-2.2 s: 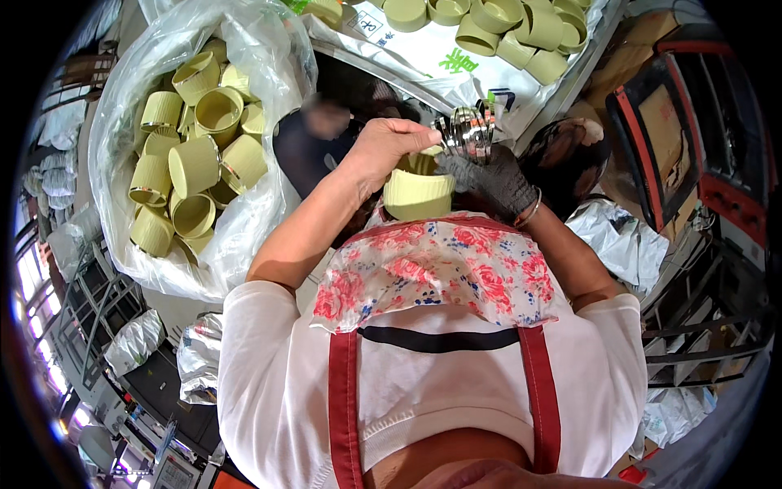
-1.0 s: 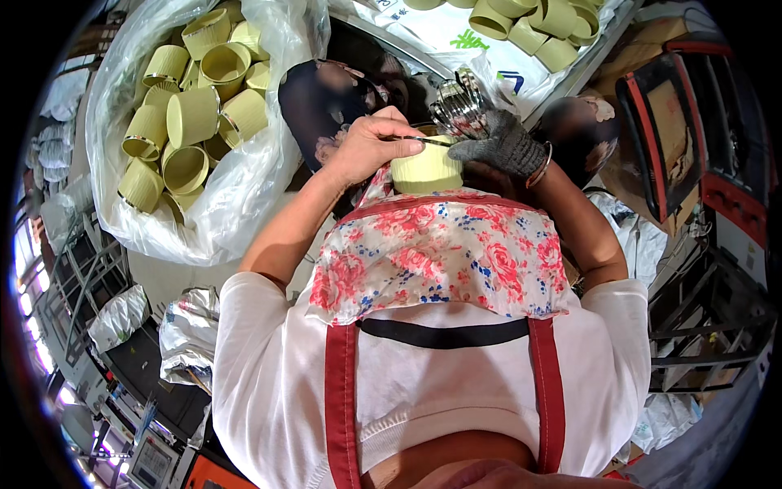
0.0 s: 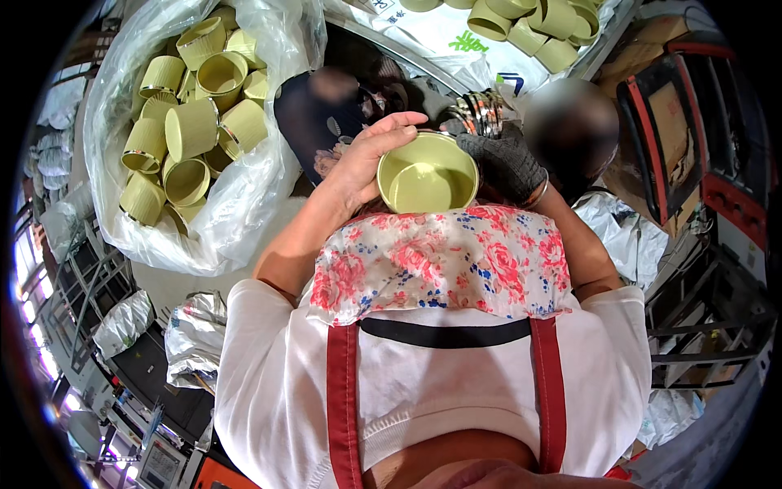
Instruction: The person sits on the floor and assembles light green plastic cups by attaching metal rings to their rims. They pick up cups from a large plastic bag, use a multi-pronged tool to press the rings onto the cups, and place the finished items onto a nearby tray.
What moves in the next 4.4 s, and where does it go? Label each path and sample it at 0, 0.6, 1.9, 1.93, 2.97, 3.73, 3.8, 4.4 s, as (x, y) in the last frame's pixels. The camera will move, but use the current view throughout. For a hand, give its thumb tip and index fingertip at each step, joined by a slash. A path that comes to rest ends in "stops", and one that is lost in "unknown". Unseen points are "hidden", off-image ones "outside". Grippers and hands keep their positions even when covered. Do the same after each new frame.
bunch of metal rings: (478, 115) (498, 49) (512, 74) (506, 81) (480, 98) (450, 111) (454, 111) (513, 14)
light green plastic cup: (428, 175) (143, 116) (181, 23) stops
light green plastic cup: hidden hidden (441, 127) (439, 141) (433, 164) (437, 182) (437, 182) (170, 87)
metal ring: hidden hidden hidden hidden (436, 141) (426, 183) (428, 183) hidden
left hand: (413, 129)/(426, 121) (112, 123)/(109, 113) (448, 94)/(453, 47) (453, 102)/(464, 53) (406, 147)/(412, 141) (411, 137)/(417, 143) (410, 137)/(416, 143) outside
right hand: (456, 168)/(448, 138) (501, 47)/(491, 46) (497, 119)/(495, 111) (495, 129)/(492, 119) (475, 150)/(471, 136) (467, 157)/(456, 145) (465, 164)/(448, 152) (500, 23)/(493, 25)

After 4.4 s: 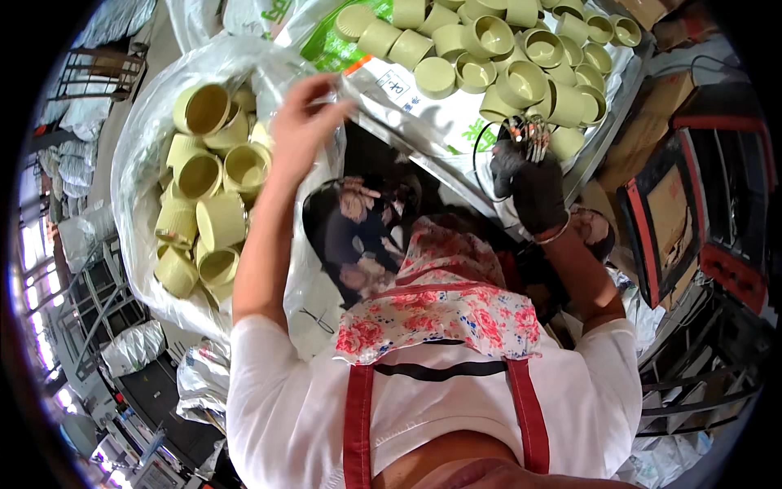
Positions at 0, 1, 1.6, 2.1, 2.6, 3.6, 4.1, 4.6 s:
bunch of metal rings: (519, 141) (536, 168) (503, 235) (492, 222) (500, 244) (567, 151) (567, 143) (561, 135)
light green plastic cup: hidden (461, 183) (449, 259) (446, 254) (448, 247) (149, 189) stops
light green plastic cup: hidden hidden hidden hidden hidden (475, 89) (473, 73) (483, 153)
metal ring: hidden hidden (461, 260) (448, 263) (448, 271) hidden hidden hidden
left hand: (339, 108)/(328, 83) (466, 191)/(453, 175) (453, 280)/(458, 265) (428, 267)/(432, 262) (423, 262)/(444, 252) (224, 166)/(215, 151) (469, 98)/(476, 87) (481, 130)/(470, 139)
right hand: (507, 153)/(500, 152) (515, 197)/(513, 192) (487, 278)/(479, 262) (478, 265)/(482, 250) (485, 266)/(484, 253) (547, 151)/(540, 156) (550, 148)/(540, 141) (535, 160)/(527, 141)

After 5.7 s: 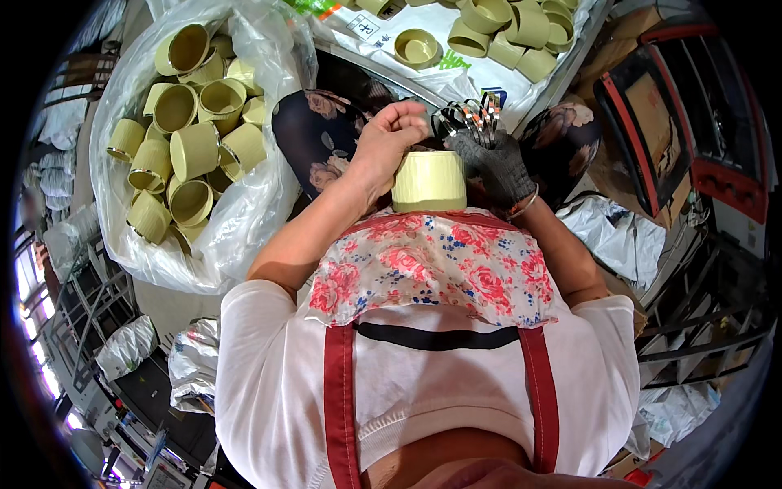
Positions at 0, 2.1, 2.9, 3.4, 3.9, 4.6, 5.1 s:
bunch of metal rings: (470, 121) (451, 80) (498, 42) (512, 38) (489, 125) (491, 131) (438, 138)
light green plastic cup: (429, 181) (288, 135) (146, 91) stops
light green plastic cup: outside outside (374, 4) (427, 84) (425, 178) (429, 170) (437, 196)
metal ring: (437, 126) (263, 135) hidden hidden hidden hidden hidden
metal ring: hidden hidden hidden hidden (431, 154) (432, 150) (440, 192)
left hand: (425, 128)/(425, 109) (212, 135)/(209, 123) (388, 14)/(395, 9) (424, 44)/(422, 53) (416, 158)/(415, 152) (402, 148)/(422, 143) (396, 159)/(400, 161)
right hand: (457, 165)/(450, 144) (447, 99)/(443, 94) (485, 59)/(476, 50) (481, 60)/(472, 47) (454, 163)/(449, 150) (466, 166)/(463, 155) (436, 159)/(431, 162)

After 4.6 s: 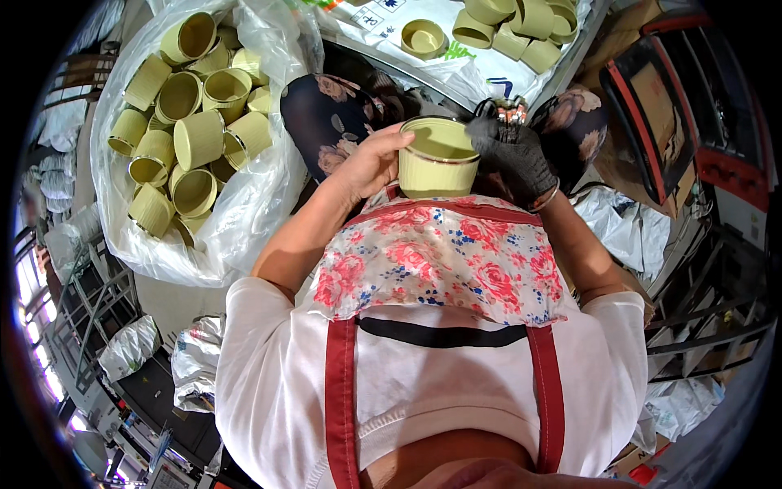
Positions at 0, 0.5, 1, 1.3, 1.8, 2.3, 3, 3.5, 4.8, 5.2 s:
bunch of metal rings: (502, 115) (450, 121) outside (325, 30) outside outside outside outside (493, 106) (510, 118)
large plastic bag of cups: (202, 134) (202, 134) (202, 134) (202, 134) (157, 148) (183, 137) (185, 122) (203, 132) (190, 140) (190, 140)
light green plastic cup: (437, 158) (445, 184) (168, 129) (182, 136) hidden hidden hidden hidden hidden hidden
light green plastic cup: hidden hidden hidden hidden hidden hidden (365, 1) (414, 35) (433, 164) (438, 162)
metal ring: (439, 139) (448, 181) (169, 117) (189, 128) hidden hidden hidden hidden hidden hidden
metal ring: hidden hidden hidden hidden hidden hidden hidden hidden (436, 137) (443, 153)
left hand: (413, 131)/(432, 128) (408, 142)/(411, 144) (145, 151)/(132, 150) (191, 280)/(190, 306) (94, 277)/(95, 276) (140, 295)/(147, 291) (248, 52)/(215, 41) (301, 68)/(289, 55) (412, 138)/(417, 136) (413, 127)/(429, 120)
right hand: (478, 150)/(475, 140) (449, 142)/(443, 146) (306, 16)/(320, 6) (293, 43)/(296, 47) (213, 19)/(206, 15) outside outside (420, 19)/(425, 16) (475, 150)/(466, 145) (476, 133)/(465, 124)

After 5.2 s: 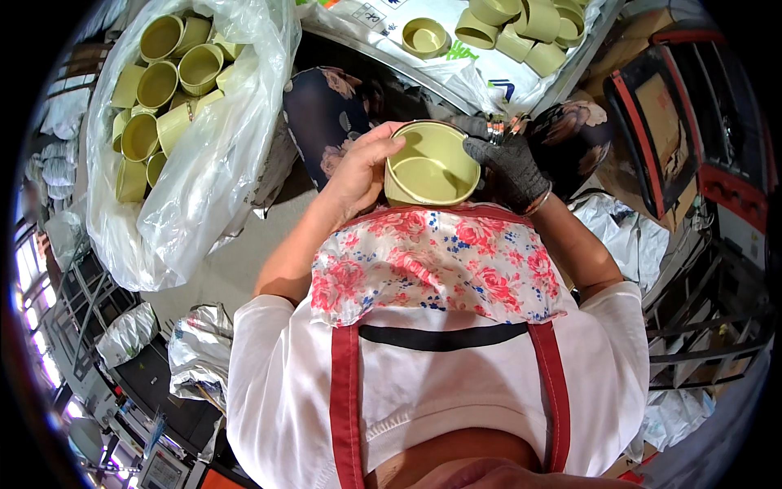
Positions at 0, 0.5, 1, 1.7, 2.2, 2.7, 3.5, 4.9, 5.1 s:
bunch of metal rings: (503, 127) (476, 93) (525, 21) (486, 92) (513, 117) (504, 115) (479, 15) (466, 90) (478, 98)
light green plastic cup: (433, 165) (424, 175) (168, 63) (221, 46) stops
light green plastic cup: hidden hidden hidden (429, 165) (425, 172) (421, 156) (255, 122) (198, 86) (198, 86)
metal ring: hidden hidden hidden hidden (424, 148) (417, 139) (252, 95) hidden hidden
left hand: (403, 135)/(420, 127) (399, 116)/(402, 116) (207, 87)/(205, 74) (448, 139)/(442, 103) (408, 159)/(415, 148) (389, 134)/(408, 126) (196, 119)/(192, 108) (438, 159)/(438, 100) (417, 170)/(418, 143)
right hand: (468, 141)/(458, 132) (447, 129)/(434, 111) (491, 18)/(502, 16) (457, 140)/(444, 131) (453, 155)/(445, 146) (456, 152)/(444, 139) (450, 55)/(442, 42) (454, 134)/(447, 135) (447, 146)/(440, 140)

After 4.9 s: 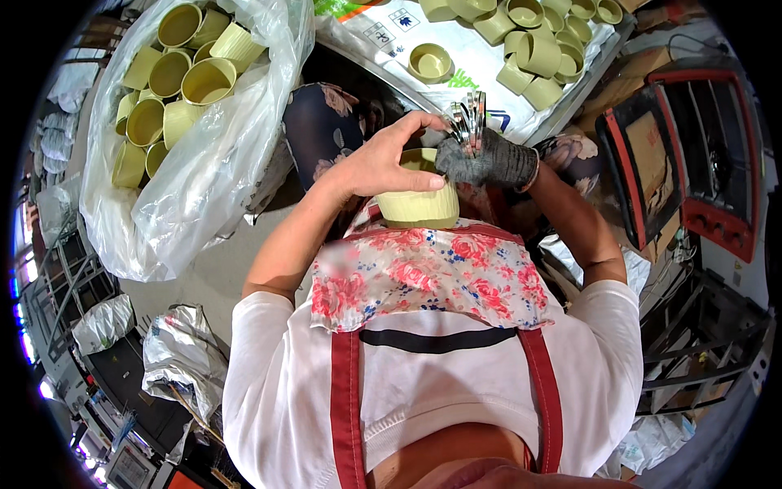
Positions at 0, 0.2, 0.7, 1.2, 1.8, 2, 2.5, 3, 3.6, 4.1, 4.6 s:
bunch of metal rings: (468, 120) (478, 129) (488, 137) (476, 142) (525, 54) (540, 53) (476, 89) (507, 141) (491, 147) (479, 148) (498, 78)
light green plastic cup: (418, 191) (417, 192) (414, 190) (416, 189) (244, 137) (163, 92) (182, 62) stops
light green plastic cup: hidden hidden hidden hidden hidden (521, 72) (424, 137) (418, 192) (418, 187) (416, 202) (390, 149)
metal ring: hidden (424, 161) (414, 165) (415, 183) (249, 116) hidden hidden hidden hidden hidden hidden
metal ring: hidden hidden hidden hidden hidden hidden hidden (418, 164) (420, 164) (415, 202) (384, 163)
left hand: (436, 184)/(441, 127) (416, 193)/(418, 167) (386, 169)/(392, 163) (388, 155)/(401, 144) (205, 127)/(194, 107) (122, 166)/(117, 155) (442, 140)/(449, 69) (407, 177)/(407, 168) (393, 159)/(400, 148) (394, 159)/(400, 158) (345, 137)/(351, 117)
right hand: (452, 161)/(445, 161) (445, 172)/(438, 165) (449, 178)/(436, 168) (445, 171)/(435, 156) (484, 74)/(481, 64) (531, 67)/(530, 61) (459, 133)/(456, 123) (447, 174)/(432, 161) (450, 181)/(448, 168) (444, 184)/(440, 173) (457, 92)/(450, 80)

